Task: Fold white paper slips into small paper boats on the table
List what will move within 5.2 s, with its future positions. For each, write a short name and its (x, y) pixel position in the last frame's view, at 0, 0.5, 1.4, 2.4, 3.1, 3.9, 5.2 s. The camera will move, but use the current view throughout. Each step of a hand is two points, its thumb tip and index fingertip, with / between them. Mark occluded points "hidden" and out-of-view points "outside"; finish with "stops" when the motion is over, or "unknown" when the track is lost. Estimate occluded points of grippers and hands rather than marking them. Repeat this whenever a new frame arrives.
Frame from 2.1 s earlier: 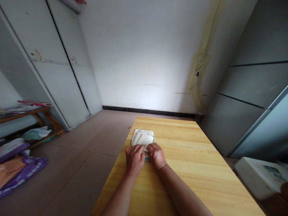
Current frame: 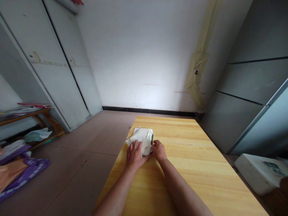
small bunch of white paper slips: hidden hidden hidden hidden hidden (151, 139) (174, 153)
left hand: (147, 154)/(142, 142) (138, 144)/(139, 141) (138, 143)/(137, 138) (132, 140)/(133, 142) (139, 142)/(141, 139) (137, 140)/(141, 140) (140, 141)/(142, 137)
right hand: (152, 148)/(151, 143) (148, 143)/(150, 143) (145, 140)/(143, 138) (152, 141)/(150, 138) (149, 141)/(149, 139) (155, 138)/(156, 141) (157, 141)/(156, 139)

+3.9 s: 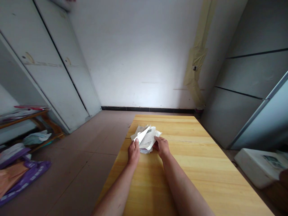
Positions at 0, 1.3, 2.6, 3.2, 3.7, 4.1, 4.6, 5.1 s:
small bunch of white paper slips: (151, 137) (174, 151) (162, 145) (166, 143) (162, 135) stops
white paper slip with dark stripe: (148, 135) (151, 139) (170, 143) (186, 139) (184, 146) (181, 163) (176, 169) (174, 166)
left hand: (137, 139)/(140, 139) (140, 140)/(142, 136) (164, 162)/(168, 151) (179, 161)/(179, 152) (168, 145)/(171, 141) (174, 170)/(176, 158) (170, 183)/(174, 188) (164, 175)/(171, 160)
right hand: (154, 136)/(155, 139) (157, 140)/(156, 137) (175, 149)/(176, 151) (194, 146)/(193, 147) (192, 149)/(191, 148) (189, 170)/(187, 169) (193, 193)/(185, 177) (181, 165)/(181, 168)

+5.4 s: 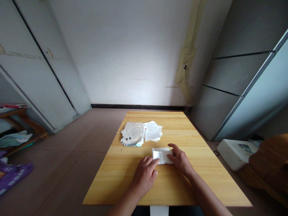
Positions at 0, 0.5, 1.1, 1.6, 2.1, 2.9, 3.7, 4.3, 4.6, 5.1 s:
left hand: (153, 170)/(162, 160) (153, 171)/(158, 156) stops
right hand: (169, 155)/(168, 146) (168, 148)/(164, 147) (167, 148)/(166, 148) (167, 148)/(166, 148) (167, 148)/(165, 148) (167, 148)/(165, 147) (167, 149)/(165, 148) (170, 148)/(170, 149) (163, 159)/(160, 155) (171, 169)/(168, 160)

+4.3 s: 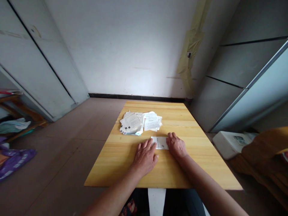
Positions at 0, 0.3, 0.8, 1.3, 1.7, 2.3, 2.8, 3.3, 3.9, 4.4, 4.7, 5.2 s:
left hand: (155, 155)/(157, 145) (155, 155)/(157, 145) (155, 156)/(157, 145) (155, 156)/(158, 146) (147, 157)/(156, 150) (151, 151)/(158, 146) (155, 153)/(158, 149) (158, 150)/(158, 151) (162, 155)/(160, 151) (154, 144)/(158, 139) (155, 144)/(160, 144) (156, 146)/(158, 147)
right hand: (169, 138)/(169, 139) (161, 148)/(159, 144) (169, 158)/(166, 149) (161, 156)/(158, 149) (165, 155)/(161, 149) (167, 153)/(162, 150) (168, 150)/(164, 150) (169, 150)/(164, 150) (167, 151)/(165, 153) (170, 143)/(167, 140) (169, 142)/(167, 140) (168, 142)/(166, 144)

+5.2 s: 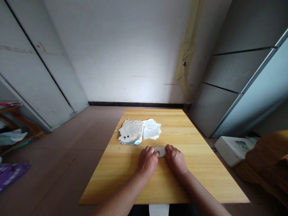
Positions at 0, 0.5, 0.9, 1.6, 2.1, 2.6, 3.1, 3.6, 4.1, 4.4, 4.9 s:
white paper slip with dark stripe: (160, 151) (160, 151) (161, 152) (161, 151) (161, 151) (161, 152) (160, 154) (163, 155) (163, 155) (163, 156) (165, 159)
left hand: (156, 154)/(159, 156) (156, 155)/(157, 157) (157, 157)/(159, 158) (156, 159)/(161, 157) (154, 161)/(159, 159) (153, 161)/(160, 158) (150, 160)/(158, 158) (154, 159)/(160, 154) (155, 161)/(162, 156) (161, 165)/(162, 163) (164, 169)/(165, 164)
right hand: (168, 150)/(167, 152) (167, 151)/(167, 153) (167, 152)/(167, 156) (163, 162)/(160, 158) (170, 159)/(166, 157) (171, 156)/(168, 150) (170, 155)/(167, 155) (173, 159)/(170, 161) (172, 158)/(170, 162) (177, 154)/(172, 156) (171, 160)/(171, 156)

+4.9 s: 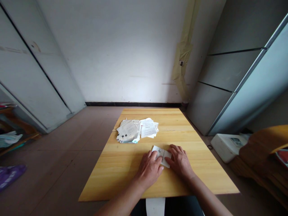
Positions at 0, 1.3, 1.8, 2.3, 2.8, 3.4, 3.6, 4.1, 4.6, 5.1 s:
white paper slip with dark stripe: (162, 156) (153, 156) (153, 154) stops
left hand: (161, 165)/(162, 161) (153, 168)/(156, 160) (151, 164)/(153, 164) (146, 164)/(149, 168) (146, 167)/(150, 168) (147, 169)/(153, 160) (148, 169)/(153, 162) stops
right hand: (168, 157)/(168, 154) (162, 154)/(155, 152) (162, 160)/(157, 155) (158, 157)/(157, 158) (157, 155)/(157, 158) stops

